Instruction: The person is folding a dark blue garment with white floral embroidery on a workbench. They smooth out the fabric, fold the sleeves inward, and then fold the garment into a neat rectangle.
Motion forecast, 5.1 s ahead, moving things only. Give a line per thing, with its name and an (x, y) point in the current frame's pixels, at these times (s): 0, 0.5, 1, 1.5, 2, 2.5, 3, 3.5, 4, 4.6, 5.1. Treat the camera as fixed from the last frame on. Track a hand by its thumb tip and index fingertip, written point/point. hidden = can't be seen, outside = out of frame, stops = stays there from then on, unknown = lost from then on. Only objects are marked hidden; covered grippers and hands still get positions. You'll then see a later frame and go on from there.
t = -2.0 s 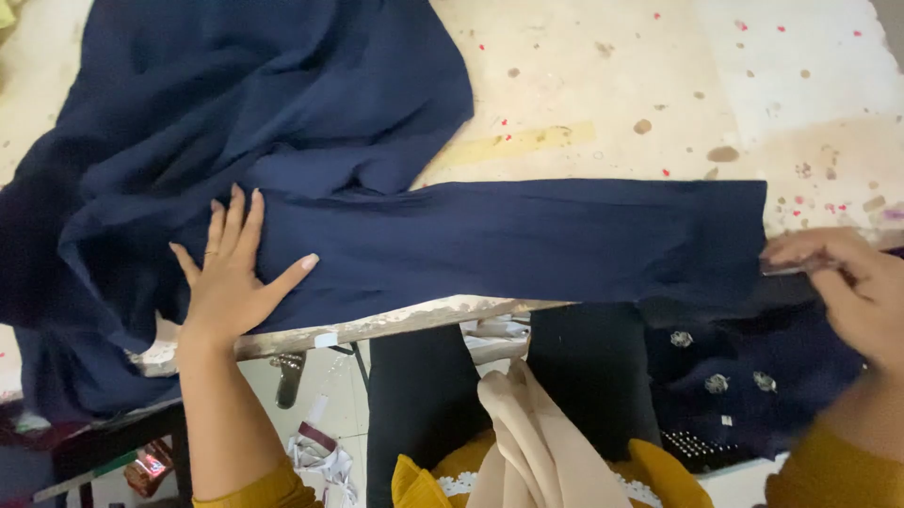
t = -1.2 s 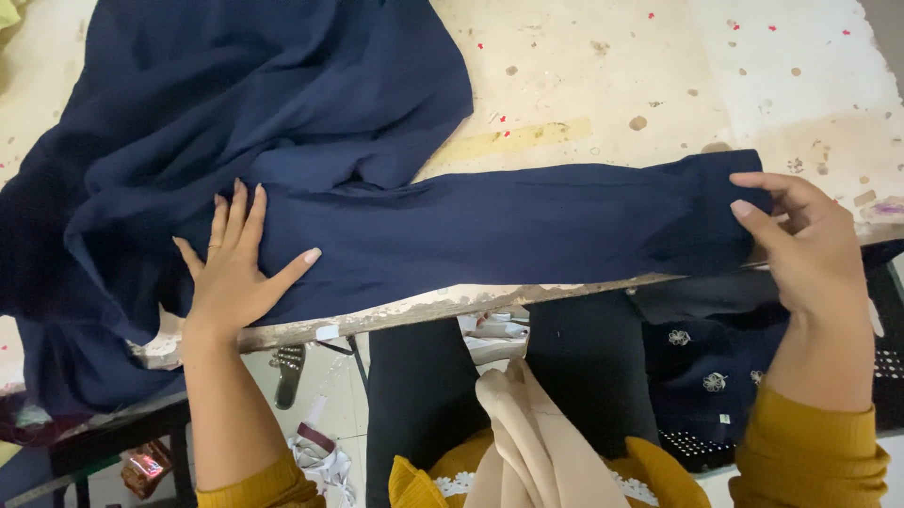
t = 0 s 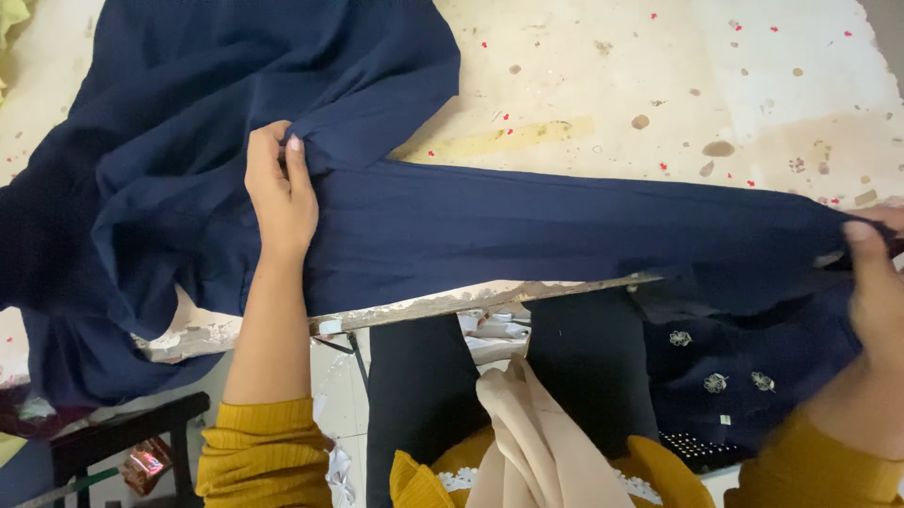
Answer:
navy blouse with white floral embroidery: (275, 148) (280, 141) (299, 139) (307, 134) (313, 124) (314, 123) (310, 130) (298, 144) (307, 151) (309, 152) (324, 157)
left hand: (289, 141)/(295, 133) (300, 142)/(301, 140) (322, 236)/(291, 193) (360, 288)/(274, 183) (775, 216)/(780, 174) (730, 283)/(797, 150) (392, 240)/(384, 195) (499, 252)/(470, 175) (638, 314)/(613, 210) (633, 294)/(585, 186) (628, 372)/(615, 368)
right hand: (857, 223)/(854, 217) (762, 132)/(769, 134) (776, 158)/(779, 157) (775, 152)/(787, 146) (799, 162)/(847, 125) (799, 181)/(797, 193) (786, 186)/(811, 170) (728, 204)/(742, 192) (646, 257)/(656, 215) (692, 264)/(724, 156) (712, 387)/(701, 400)

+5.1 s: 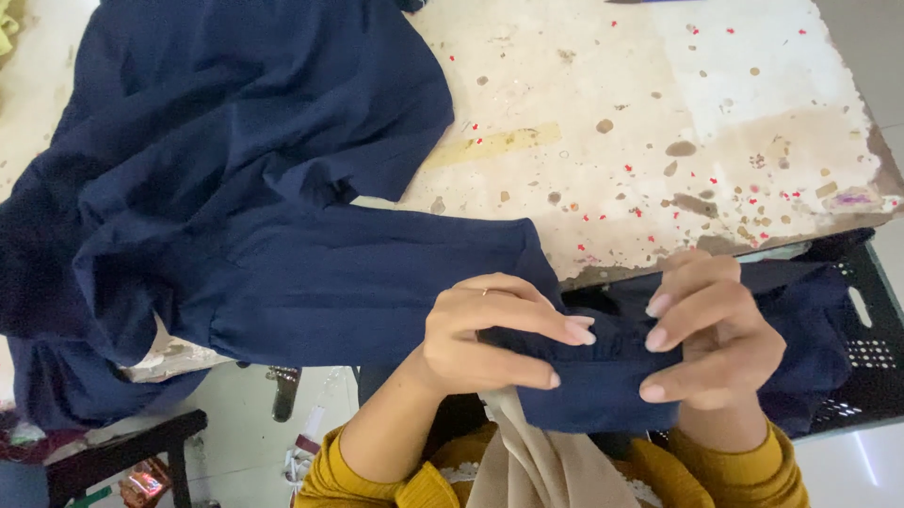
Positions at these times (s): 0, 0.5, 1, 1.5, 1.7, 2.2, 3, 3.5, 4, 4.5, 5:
navy blouse with white floral embroidery: (268, 176) (271, 175) (270, 177) (273, 174) (272, 174) (268, 183) (365, 202) (455, 182) (464, 149) (464, 138) (488, 114)
left hand: (568, 369)/(558, 366) (560, 312)/(520, 241) (538, 280)/(497, 195) (549, 288)/(493, 194) (548, 290)/(497, 201) (503, 320)/(533, 364) (338, 307)/(303, 260) (315, 304)/(278, 252) (320, 195)/(286, 139) (268, 326)/(234, 278) (202, 304)/(172, 229)
right hand: (654, 380)/(646, 394) (643, 299)/(674, 255) (619, 278)/(646, 253) (639, 281)/(654, 253) (639, 294)/(648, 245) (639, 325)/(631, 358) (527, 240)/(515, 183) (592, 165)/(585, 125) (565, 179)/(570, 130) (594, 203)/(570, 201) unknown

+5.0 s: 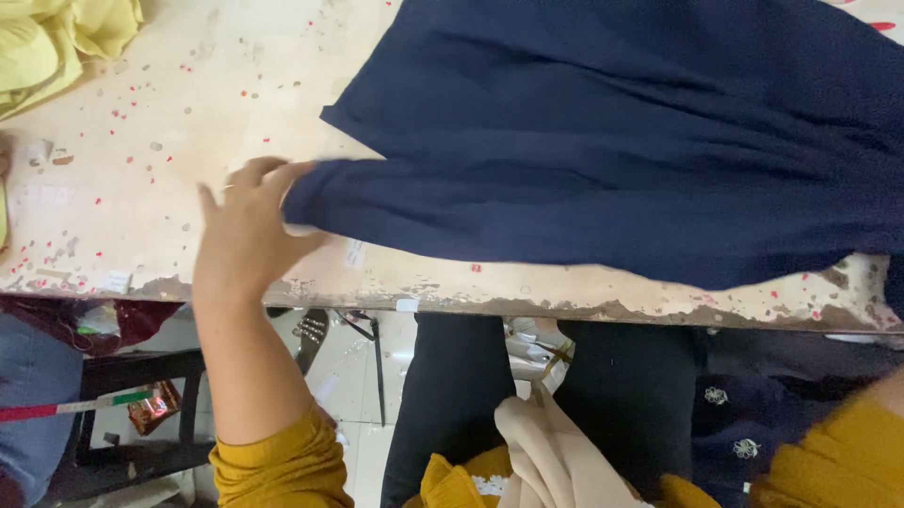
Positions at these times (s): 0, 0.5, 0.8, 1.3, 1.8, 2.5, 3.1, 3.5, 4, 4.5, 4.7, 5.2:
navy blouse with white floral embroidery: (664, 134) (668, 136) (670, 120) (648, 113) (638, 136) (645, 138) (621, 136) (605, 134) (604, 132) (610, 149) (624, 155) (646, 161)
left hand: (328, 248)/(323, 171) (360, 194)/(310, 149) (338, 159)/(312, 137) (304, 190)/(296, 197) (328, 204)/(320, 234) (342, 185)/(300, 222) (335, 191)/(323, 218) (338, 206)/(343, 229) (349, 234)/(342, 208) (363, 241)/(360, 219) (394, 270)/(373, 229) (503, 308)/(456, 230)

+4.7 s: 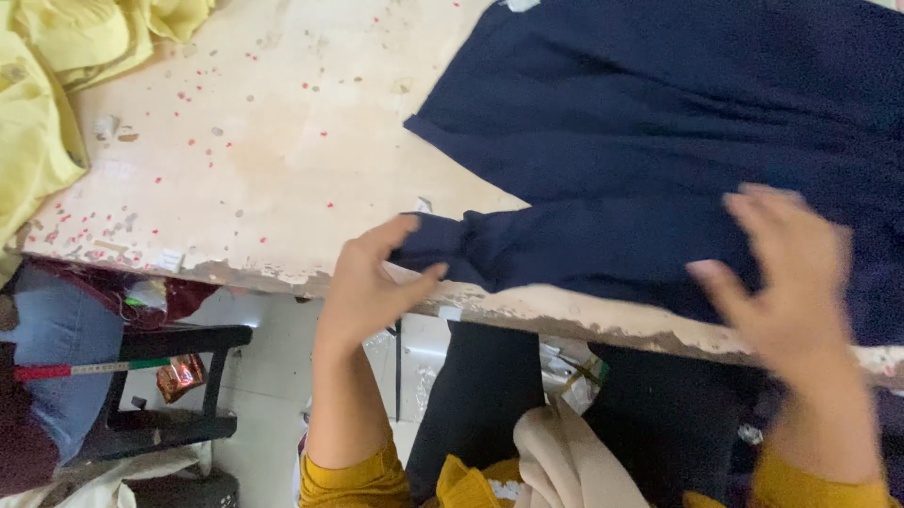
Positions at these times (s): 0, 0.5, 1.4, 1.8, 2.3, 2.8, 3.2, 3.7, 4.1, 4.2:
navy blouse with white floral embroidery: (703, 169) (741, 179) (715, 186) (683, 193) (651, 157) (650, 176) (604, 147) (568, 161) (696, 145) (737, 152)
left hand: (443, 268)/(423, 224) (565, 322)/(525, 237) (240, 190)/(226, 185) (469, 246)/(444, 185) (459, 237)/(474, 199) (444, 285)/(476, 260) (475, 211)/(461, 156) (310, 226)/(265, 246) (749, 179)/(741, 182) (867, 300)/(875, 288)
right hand: (702, 278)/(728, 207) (590, 313)/(588, 294) (725, 345)/(727, 338) (837, 300)/(873, 245) (758, 345)/(762, 288) (816, 357)/(790, 325) (700, 220)/(729, 161) (491, 359)/(528, 266) (502, 352)/(529, 286) (505, 357)/(528, 292)

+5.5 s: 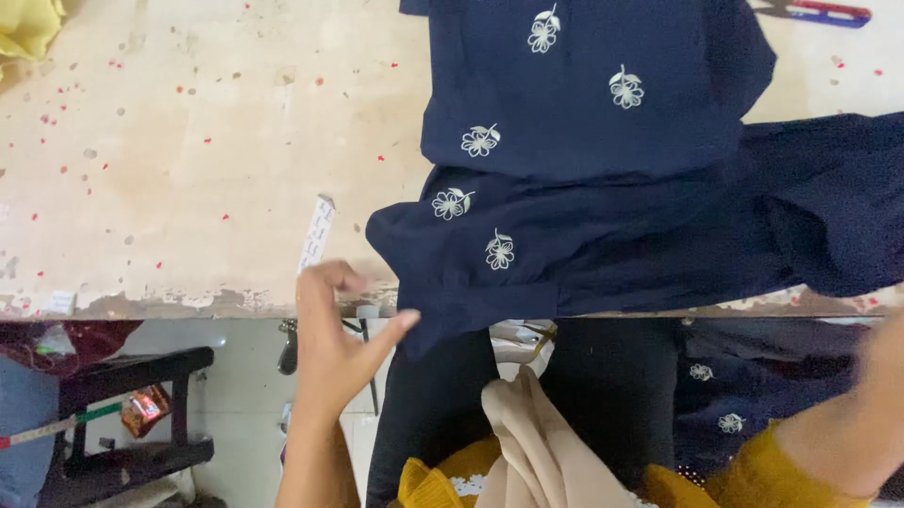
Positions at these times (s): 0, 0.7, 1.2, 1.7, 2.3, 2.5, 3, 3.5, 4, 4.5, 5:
navy blouse with white floral embroidery: (607, 162) (598, 168) (599, 175) (600, 150) (606, 144) (603, 171) (609, 162) (602, 169) (609, 175) (612, 180) (617, 182)
left hand: (415, 315)/(371, 285) (416, 323)/(452, 300) (453, 330)/(461, 301) (423, 254)/(424, 254) (429, 307)/(443, 294) (446, 390)/(450, 325) (534, 328)/(539, 259) (470, 274)/(430, 247) (477, 292)/(440, 318) (475, 308)/(464, 308) (478, 303)/(463, 302)
right hand: (864, 252)/(834, 257) (649, 279)/(626, 270) (623, 320)/(618, 295) (645, 241)/(645, 241) (647, 273)/(629, 264) (639, 333)/(621, 305) (628, 139)/(632, 131) (644, 124)/(643, 85) (608, 316)/(605, 260) (586, 287)/(589, 278) (616, 280)/(602, 293)

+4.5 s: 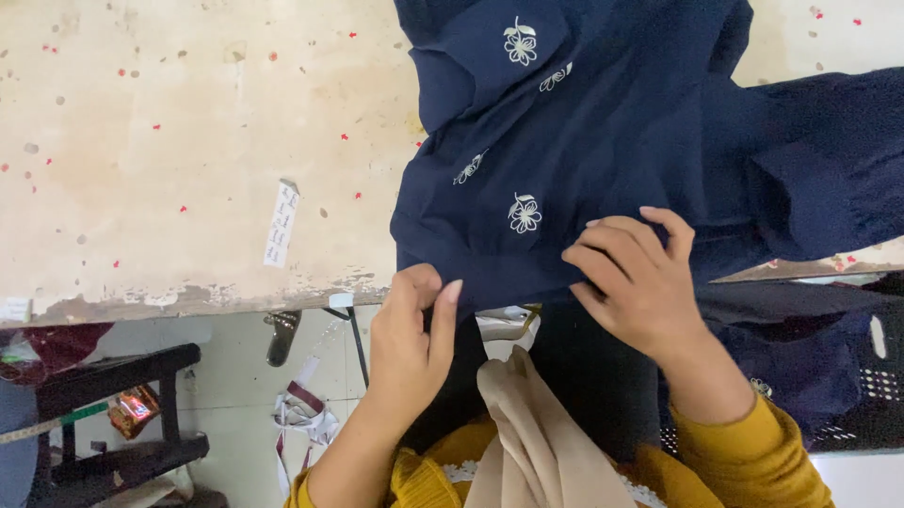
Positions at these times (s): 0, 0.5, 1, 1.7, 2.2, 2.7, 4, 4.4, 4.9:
navy blouse with white floral embroidery: (586, 148) (592, 150) (593, 151) (603, 150) (602, 158) (609, 156) (606, 105) (603, 107) (589, 134)
left hand: (450, 290)/(439, 291) (455, 285)/(441, 285) (478, 316)/(482, 284) (456, 311)/(491, 292) (561, 367)/(573, 340) (612, 291)/(603, 305) (473, 215)/(486, 210) (476, 245)/(477, 235) (485, 371)/(438, 292)
right hand: (566, 262)/(568, 253) (594, 253)/(581, 267) (605, 263)/(588, 273) (629, 277)/(609, 272) (624, 285)/(604, 274) (625, 285)/(615, 279) (625, 226)/(606, 233) (616, 236)/(637, 222) (633, 240)/(610, 232)

